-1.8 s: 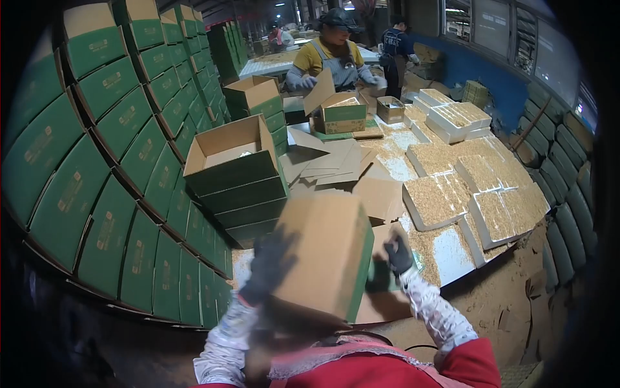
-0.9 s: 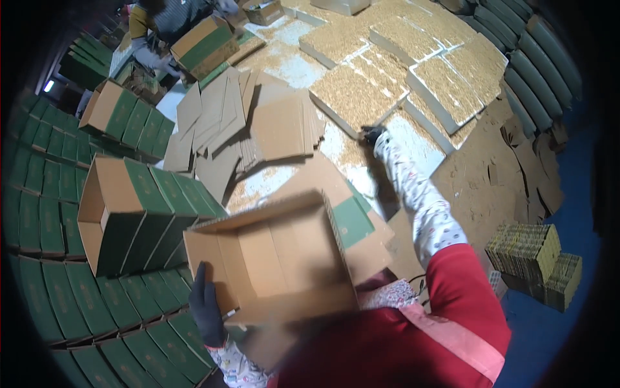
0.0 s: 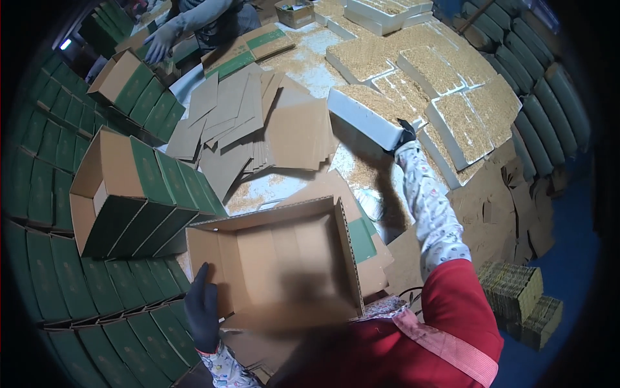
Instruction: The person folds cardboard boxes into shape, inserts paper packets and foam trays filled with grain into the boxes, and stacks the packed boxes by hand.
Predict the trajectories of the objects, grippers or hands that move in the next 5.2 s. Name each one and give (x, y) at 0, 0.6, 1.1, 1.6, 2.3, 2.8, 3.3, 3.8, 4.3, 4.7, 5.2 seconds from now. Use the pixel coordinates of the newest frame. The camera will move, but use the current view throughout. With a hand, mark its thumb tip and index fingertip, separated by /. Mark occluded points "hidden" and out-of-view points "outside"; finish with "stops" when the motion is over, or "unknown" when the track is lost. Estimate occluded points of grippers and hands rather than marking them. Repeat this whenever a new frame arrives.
green and brown cardboard box: (276, 267) (301, 271) (292, 248) (282, 256) (283, 260) (283, 260) (283, 260) (283, 260) (283, 260) (306, 226) (228, 100)
white foam tray of grain: (373, 112) (286, 205) (304, 247) (308, 249) (308, 249) (308, 249) (308, 249) hidden hidden hidden hidden
brown cardboard sheet: hidden hidden (191, 214) (231, 167) (205, 140) (260, 220) (297, 241) (289, 276) (303, 265) (303, 265) (177, 97)
colorful paper packet: hidden hidden hidden hidden (363, 200) (356, 199) (351, 197) (285, 224) (317, 223) (317, 223) (257, 86)
left hand: (210, 287)/(205, 269) (212, 228)/(226, 218) (238, 262)/(219, 234) (234, 177)/(229, 168) (166, 180)/(164, 173) (187, 277)/(194, 277) (217, 264)/(224, 263) (258, 281)/(261, 276) (239, 316)/(249, 281) (275, 286)/(257, 258) (103, 258)/(99, 249)
right hand: (395, 120)/(389, 128) (393, 232)/(374, 175) (382, 238)/(369, 200) (385, 228)/(374, 203) (368, 213)/(372, 201) (358, 214)/(361, 204) (352, 209)/(357, 202) (350, 274)/(358, 262) (393, 247)/(366, 228) (342, 213)/(349, 190) (297, 110)/(284, 106)

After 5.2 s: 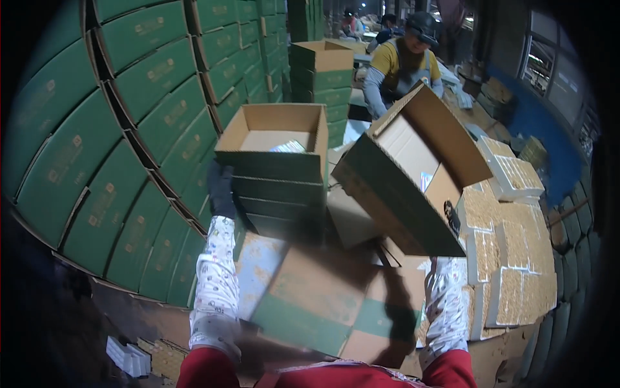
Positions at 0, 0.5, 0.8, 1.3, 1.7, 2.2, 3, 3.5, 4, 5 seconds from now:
green and brown cardboard box: (412, 175) (275, 120) (269, 123) stops
green and brown cardboard box: (334, 306) (334, 306) (334, 306) (400, 295) (396, 303) (416, 314) (429, 315) (419, 313) (433, 287) (400, 275)
white foam tray of grain: (523, 296) (523, 296) (523, 296) (523, 296) (523, 296) (523, 296) (523, 296) (523, 296) (523, 296) (506, 273)
brown cardboard sheet: (407, 150) (265, 110) hidden hidden hidden hidden hidden hidden hidden hidden
left hand: (227, 169)/(224, 160) (244, 164)/(234, 162) (246, 220)/(234, 206) (298, 283)/(311, 287) (308, 281)/(291, 274) (322, 258)/(295, 246) (400, 314)/(399, 268) (402, 293)/(415, 260) (369, 330)/(377, 318) (379, 256)/(380, 246)
right hand: (440, 213)/(433, 205) (338, 137)/(333, 139) (358, 234)/(363, 221) (437, 308)/(451, 297) (422, 307)/(428, 297) (449, 309)/(454, 285) (456, 268)/(448, 262) (442, 226)/(450, 212) (420, 309)/(411, 299) (510, 308)/(510, 301)

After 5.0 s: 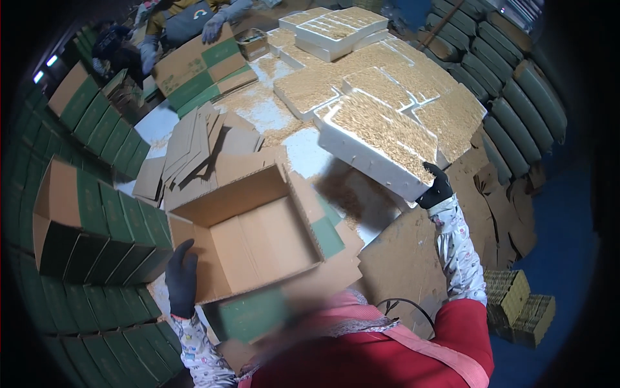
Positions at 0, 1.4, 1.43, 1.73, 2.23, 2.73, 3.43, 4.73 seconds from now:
green and brown cardboard box: (247, 238) (257, 249) (260, 245) (260, 245) (260, 245) (260, 245) (260, 245) (219, 246)
white foam tray of grain: (378, 141) (261, 242) (261, 242) (261, 242) (261, 242) hidden hidden hidden
brown cardboard sheet: hidden hidden hidden (159, 204) (215, 167) (262, 237) (271, 224) (234, 229)
colorful paper packet: hidden hidden hidden (331, 178) (331, 178) (334, 184) (331, 189) (195, 271)
left hand: (191, 256)/(189, 242) (188, 233)/(189, 234) (187, 238)/(188, 238) (150, 239)/(150, 236) (193, 243)/(187, 246) (248, 298)/(252, 288) (267, 273)/(281, 242) (196, 289)/(196, 268)
right hand: (421, 170)/(415, 160) (309, 198)/(306, 183) (327, 178)/(326, 163) (333, 204)/(326, 194) (338, 200)/(342, 192) (333, 198)/(336, 193) (330, 199)/(335, 192) (287, 202)/(279, 204)

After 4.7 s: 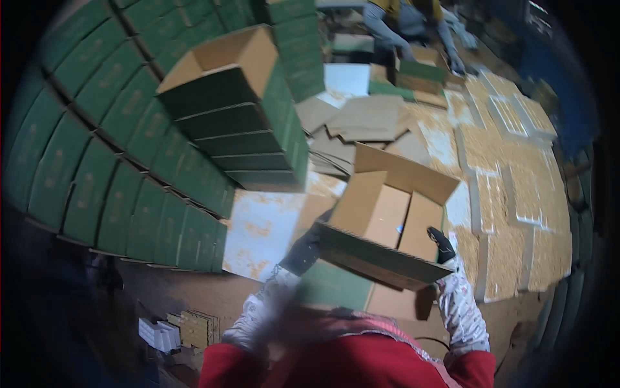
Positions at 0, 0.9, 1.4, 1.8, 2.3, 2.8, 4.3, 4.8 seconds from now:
green and brown cardboard box: (387, 221) (219, 49) stops
green and brown cardboard box: (339, 281) (339, 281) (364, 262) (392, 273) (407, 295) (388, 281) (394, 238) (396, 242)
white foam tray of grain: (499, 262) (499, 262) (499, 262) (499, 262) (499, 262) (499, 262) (493, 276) (480, 194)
left hand: (313, 233)/(327, 217) (188, 104)/(185, 108) (311, 252)/(302, 248) (361, 246)/(345, 215) (333, 358)/(344, 321) (372, 271)/(389, 232) (336, 206)/(350, 186) (353, 197)/(354, 177)
right hand: (434, 228)/(423, 223) (269, 42)/(267, 31) (442, 255)/(457, 252) (477, 285)/(457, 272) (451, 220)/(447, 181) (399, 199)/(399, 180) (491, 303)/(489, 297) (510, 258)/(519, 224)

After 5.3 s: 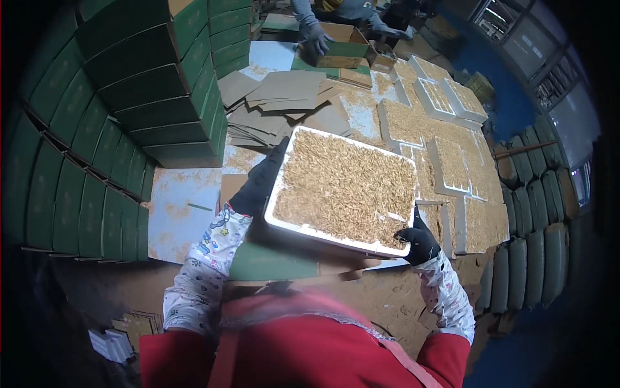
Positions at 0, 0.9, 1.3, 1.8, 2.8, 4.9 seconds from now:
green and brown cardboard box: (325, 257) (325, 257) (325, 257) (325, 257) (335, 212) outside
green and brown cardboard box: (276, 262) (276, 262) (276, 262) (276, 262) (276, 262) (302, 218)
white foam tray of grain: (344, 192) (324, 216) (324, 216) (324, 216) hidden hidden
brown cardboard sheet: (288, 89) (299, 86) (341, 100) (328, 194) (330, 214) hidden
colorful paper packet: (395, 222) (395, 222) (395, 222) (371, 206) (348, 202) hidden
left hand: (289, 170)/(290, 144) (304, 103)/(304, 100) (290, 111)/(299, 105) (277, 242)/(284, 242) (302, 231)/(305, 184) (229, 202)/(210, 194)
right hand: (394, 246)/(402, 196) (428, 210)/(427, 205) (376, 226)/(391, 217) (365, 214)/(365, 215) (359, 218)/(376, 184) (407, 208)/(390, 203)

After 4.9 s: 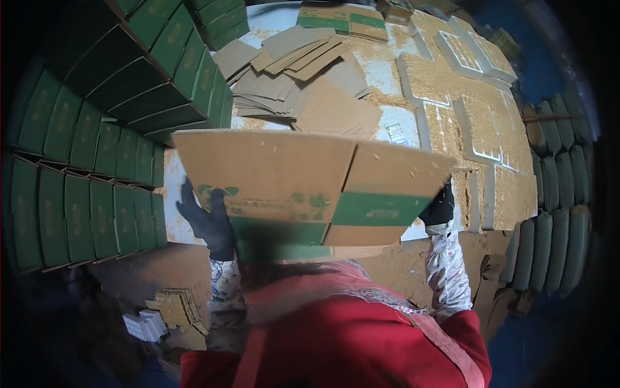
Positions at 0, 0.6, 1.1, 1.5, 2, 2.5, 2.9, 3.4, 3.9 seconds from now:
green and brown cardboard box: (310, 194) (346, 193) (314, 199) (301, 166) (336, 175) (333, 182) (345, 171) (317, 240) (317, 240)
white foam tray of grain: (481, 128) (481, 128) (481, 128) (481, 128) (481, 128) (477, 124) (442, 85) (338, 168) (335, 181)
left hand: (223, 188)/(204, 182) (276, 311)/(286, 274) (293, 185)/(299, 148) (247, 165)/(258, 143) (263, 163)/(267, 146) (265, 167)/(270, 158) (279, 152)/(278, 130) (268, 138)/(277, 121) (286, 99)/(283, 89)
right hand: (429, 179)/(410, 173) (429, 130)/(416, 93) (350, 136)/(350, 114) (350, 203)/(351, 187) (419, 156)/(418, 138) (471, 148)/(471, 149) (470, 129)/(465, 113) (421, 214)/(421, 148) (380, 213)/(388, 190)

